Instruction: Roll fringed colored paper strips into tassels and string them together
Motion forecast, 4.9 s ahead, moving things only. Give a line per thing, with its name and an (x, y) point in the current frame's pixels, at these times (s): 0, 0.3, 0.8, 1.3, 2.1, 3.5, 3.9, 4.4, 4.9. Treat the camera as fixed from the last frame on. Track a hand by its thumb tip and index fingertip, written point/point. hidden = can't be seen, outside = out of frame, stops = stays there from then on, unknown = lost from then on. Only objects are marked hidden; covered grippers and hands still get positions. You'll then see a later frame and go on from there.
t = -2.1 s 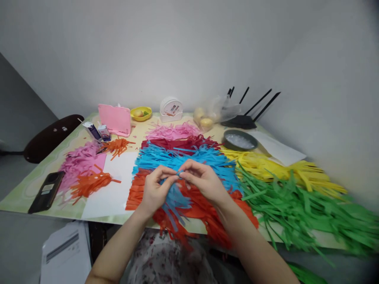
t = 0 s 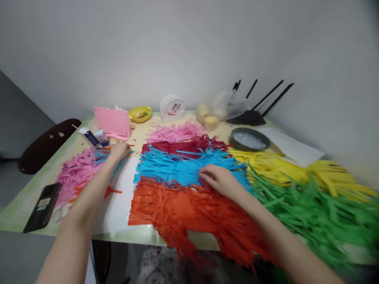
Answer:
blue fringed paper strip: hidden (185, 169) (189, 163) (189, 167) (191, 178) (209, 182) (201, 182) (202, 184) (203, 187)
left hand: (136, 145)/(134, 142) (175, 172)/(173, 168) (171, 160)/(174, 158) unknown
right hand: (203, 175)/(200, 176) (200, 173)/(200, 177) (189, 182)/(183, 172) (191, 180)/(184, 172) (214, 177)/(198, 171) (236, 198)/(208, 164) (212, 185)/(215, 186) (219, 184)/(227, 188) (218, 190)/(230, 193)

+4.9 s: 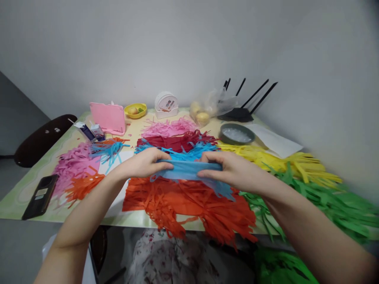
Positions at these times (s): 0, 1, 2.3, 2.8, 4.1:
blue fringed paper strip: (185, 170) (184, 169) (184, 172) (182, 173) (179, 180)
left hand: (176, 168)/(162, 172) (174, 167)/(173, 164) (172, 171)/(176, 172) (173, 173)/(172, 170) (175, 182)/(181, 176)
right hand: (196, 172)/(207, 174) (199, 171)/(197, 166) (199, 172)/(194, 173) (195, 172)/(189, 167) (197, 180)/(187, 186)

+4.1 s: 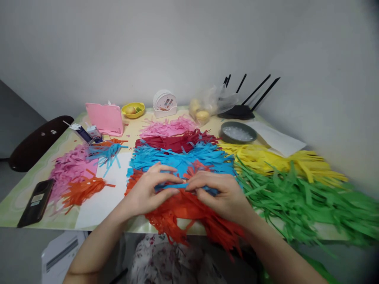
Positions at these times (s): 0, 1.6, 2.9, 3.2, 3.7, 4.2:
blue fringed paper strip: (179, 186) (151, 155) (167, 174) (170, 184) (172, 209) (166, 205)
left hand: (175, 189)/(181, 182) (146, 143)/(150, 147) (169, 169)/(170, 171) (171, 177)/(172, 180) (172, 181)/(171, 186) (170, 182)/(167, 184)
right hand: (198, 186)/(187, 193) (228, 130)/(230, 129) (172, 166)/(173, 169) (172, 172)/(175, 177) (173, 180)/(173, 182) (169, 179)/(172, 182)

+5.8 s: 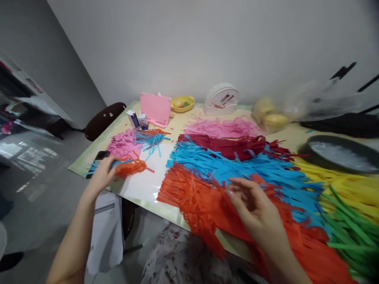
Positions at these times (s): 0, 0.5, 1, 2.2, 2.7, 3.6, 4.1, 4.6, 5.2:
blue fringed paper strip: (107, 166) (129, 175) stops
dark red fringed paper strip: hidden hidden (229, 143) (208, 91) (230, 123) (258, 176) (261, 182) (251, 179) (245, 177)
left hand: (122, 165)/(123, 164) (149, 138)/(152, 138) (229, 154)/(227, 147) (188, 77)/(190, 79) (214, 129)/(216, 129) (221, 175)/(233, 174) (248, 182)/(235, 186) (235, 179)/(219, 176) (218, 169)/(222, 170)
right hand: (229, 192)/(228, 182) (261, 171)/(257, 171) (237, 153)/(231, 149) (221, 149)/(223, 144) (232, 146)/(243, 123) (293, 184)/(279, 185) (294, 189)/(286, 197) (272, 190)/(257, 163) (278, 185)/(269, 184)

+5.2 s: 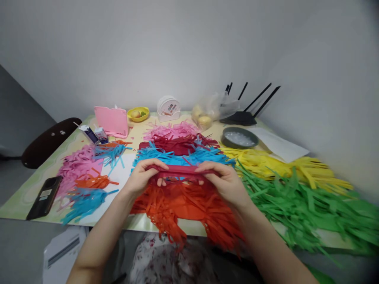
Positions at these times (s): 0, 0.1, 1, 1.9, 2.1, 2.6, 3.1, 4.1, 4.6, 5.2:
dark red fringed paper strip: (181, 172) (181, 173) (180, 176) (179, 180) (180, 178) (182, 183) (180, 182) (179, 181) (181, 182) (181, 176)
left hand: (163, 170)/(166, 170) (161, 172)/(163, 175) (166, 174)/(168, 172) (168, 178)/(168, 179) (168, 177)/(173, 175) (167, 186)/(171, 190) (172, 183)/(177, 185) (173, 179)/(172, 184) (176, 181)/(176, 188) (170, 176)/(176, 173)
right hand: (200, 172)/(195, 173) (201, 173)/(196, 178) (197, 175)/(194, 175) (192, 179)/(191, 180) (193, 176)/(187, 175) (198, 185)/(192, 188) (193, 189)/(183, 187) (184, 180)/(186, 186) (186, 183)/(185, 186) (191, 178)/(187, 175)

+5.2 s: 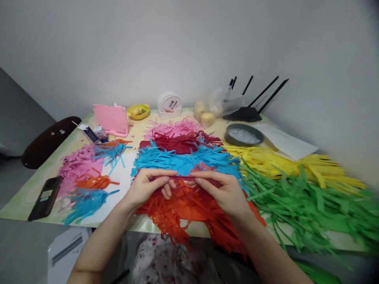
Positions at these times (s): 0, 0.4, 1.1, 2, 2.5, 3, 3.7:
dark red fringed paper strip: (184, 178) (183, 179) (188, 177) (179, 157) (163, 148) (169, 154) (181, 173)
left hand: (171, 179)/(178, 174) (169, 179)/(174, 185) (180, 180)/(186, 181) (178, 146)/(181, 146) (162, 136)/(163, 142) (169, 141)/(167, 144) (180, 163)/(181, 166)
right hand: (194, 179)/(189, 177) (197, 179)/(193, 182) (194, 183)/(186, 184) (185, 150)/(182, 146) (234, 129)/(235, 127) (234, 126)/(237, 123) (184, 164)/(183, 162)

